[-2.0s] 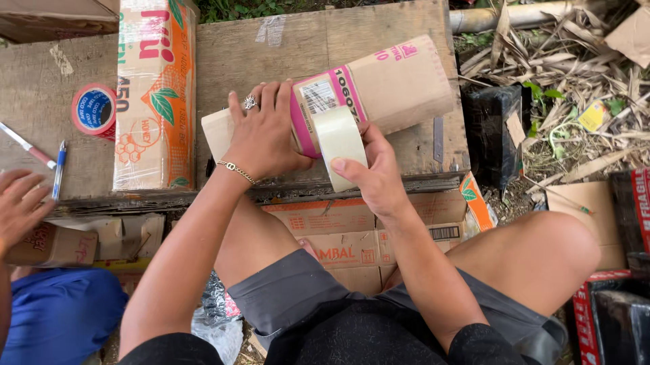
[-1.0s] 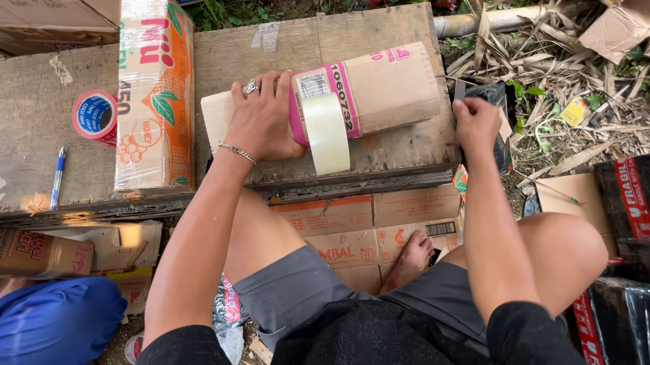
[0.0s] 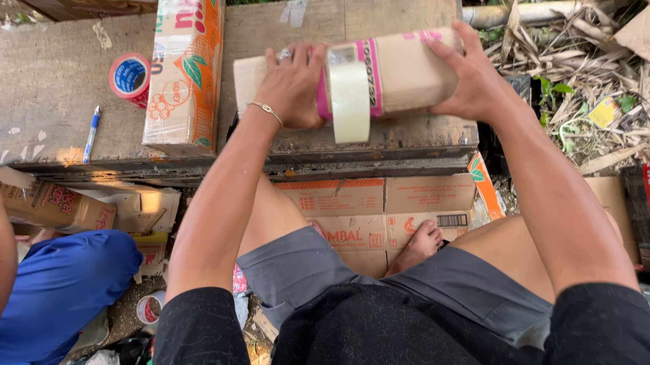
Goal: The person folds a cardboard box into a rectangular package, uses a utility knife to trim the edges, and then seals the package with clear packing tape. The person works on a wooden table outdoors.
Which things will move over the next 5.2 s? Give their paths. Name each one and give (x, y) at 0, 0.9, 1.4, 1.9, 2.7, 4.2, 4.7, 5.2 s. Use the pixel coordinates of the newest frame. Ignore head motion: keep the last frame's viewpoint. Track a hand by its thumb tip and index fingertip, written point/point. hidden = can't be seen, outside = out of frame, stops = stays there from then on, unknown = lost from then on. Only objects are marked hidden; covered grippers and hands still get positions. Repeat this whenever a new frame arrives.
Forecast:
brown cardboard package with pink print: (348, 81) (375, 110) (384, 112) (382, 114) (384, 105) (373, 93) stops
clear packing tape roll: (349, 101) (381, 146) (383, 148) (381, 185) (372, 180) (374, 96) (372, 87) (374, 101)
left hand: (318, 121)/(319, 45) (343, 128)/(347, 99) (348, 130)/(351, 102) (344, 128)/(349, 101) (345, 122)/(345, 86) (338, 135)/(345, 60) (345, 138)/(346, 57) (358, 133)/(342, 55)
right hand: (428, 116)/(428, 44) (454, 152)/(461, 82) (391, 144)/(379, 138) (387, 172)/(368, 179) (376, 178)/(365, 178) (372, 55)/(359, 76) (371, 45)/(360, 65) (379, 71)/(364, 85)

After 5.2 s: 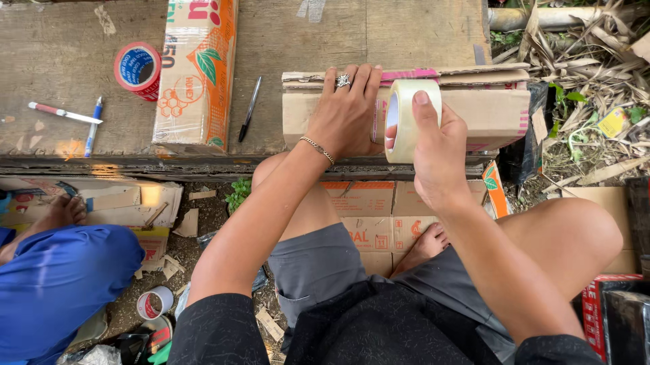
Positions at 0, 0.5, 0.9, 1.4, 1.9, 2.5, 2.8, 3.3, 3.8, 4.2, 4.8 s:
brown cardboard package with pink print: (406, 108) (407, 108) (408, 106) (410, 115) (416, 114) (411, 113) (415, 111) (417, 109) (411, 94) (410, 75) (408, 73)
clear packing tape roll: (412, 121) (405, 174) (396, 180) (392, 183) (392, 187) (390, 185) (389, 181) (396, 186) (420, 130) (420, 82) (419, 108)
left hand: (384, 148)/(373, 65) (388, 150)/(374, 68) (386, 152)/(383, 64) (364, 156)/(414, 62) (377, 152)/(410, 80) (373, 148)/(407, 88) (373, 149)/(417, 85) (382, 141)/(429, 109) (388, 97)/(420, 60) (378, 116)/(380, 42) (377, 110)/(376, 31)
right hand: (422, 91)/(402, 103) (414, 151)/(394, 156) (410, 162)/(392, 163) (397, 168)/(383, 171) (397, 171)/(383, 175) (396, 174)/(383, 176) (394, 168)/(382, 172) (407, 163)/(387, 168) (420, 101)/(406, 105) (421, 42)/(404, 56) (436, 75)/(413, 89)

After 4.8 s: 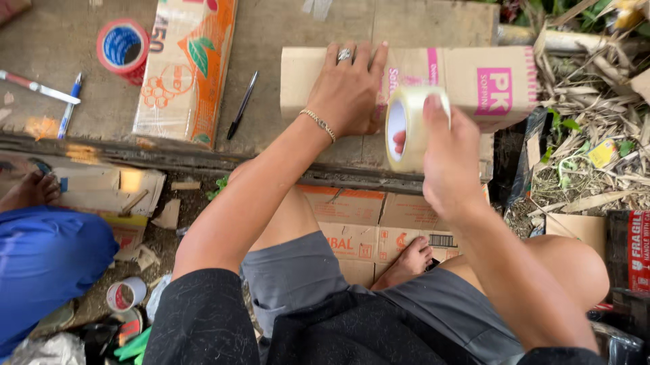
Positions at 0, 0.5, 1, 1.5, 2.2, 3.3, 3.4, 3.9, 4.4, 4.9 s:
brown cardboard package with pink print: (408, 86) (414, 89) (410, 115) (405, 103) (404, 93) (405, 122) (403, 119) (400, 98) (399, 94) (402, 93)
clear packing tape roll: (416, 128) (398, 162) (414, 166) (416, 110) (409, 155) (412, 150) (413, 138) (412, 91) (398, 161) (388, 178)
left hand: (373, 120)/(378, 39) (376, 129)/(379, 42) (373, 135)/(360, 90) (377, 119)/(368, 42) (374, 135)/(371, 51) (375, 122)/(374, 84) (378, 125)/(375, 64) (371, 139)/(372, 52) (380, 133)/(371, 49) (377, 138)/(374, 49)
right hand: (437, 96)/(411, 107) (408, 149)/(396, 154) (420, 157)/(409, 145) (420, 84)/(400, 88) (417, 134)/(403, 135) (419, 135)/(402, 127) (420, 121)/(403, 115) (427, 64)/(408, 69) (414, 135)/(394, 136) (395, 156)/(383, 162)

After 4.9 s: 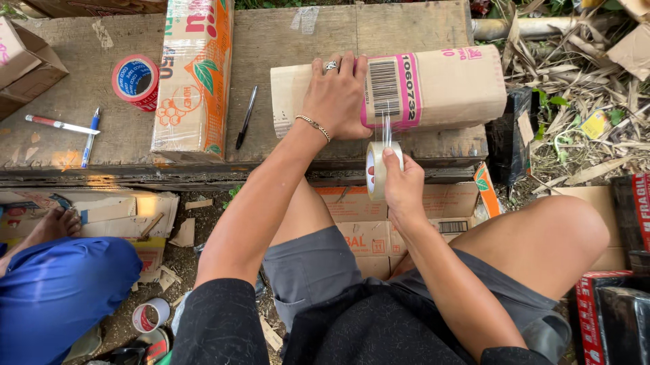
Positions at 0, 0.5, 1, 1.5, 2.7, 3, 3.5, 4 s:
brown cardboard package with pink print: (388, 93) (390, 112) (390, 104) (387, 94) (391, 113) (387, 103) (389, 84) (388, 76)
clear packing tape roll: (384, 171) (398, 162) (399, 121) (395, 137) (400, 144) (400, 107) (395, 69) (396, 100)
left hand: (370, 136)/(359, 58) (364, 136)/(346, 103) (370, 121)/(359, 70) (359, 139)/(358, 65) (359, 126)/(352, 98) (363, 109)/(357, 65) (362, 132)/(357, 51) (364, 115)/(358, 38)
right hand: (388, 151)/(378, 158) (399, 145)/(387, 144) (396, 104)/(391, 102) (403, 123)/(392, 126) (406, 120)/(388, 128) (409, 64)/(386, 88) (399, 24)/(384, 42) (404, 73)/(386, 84)

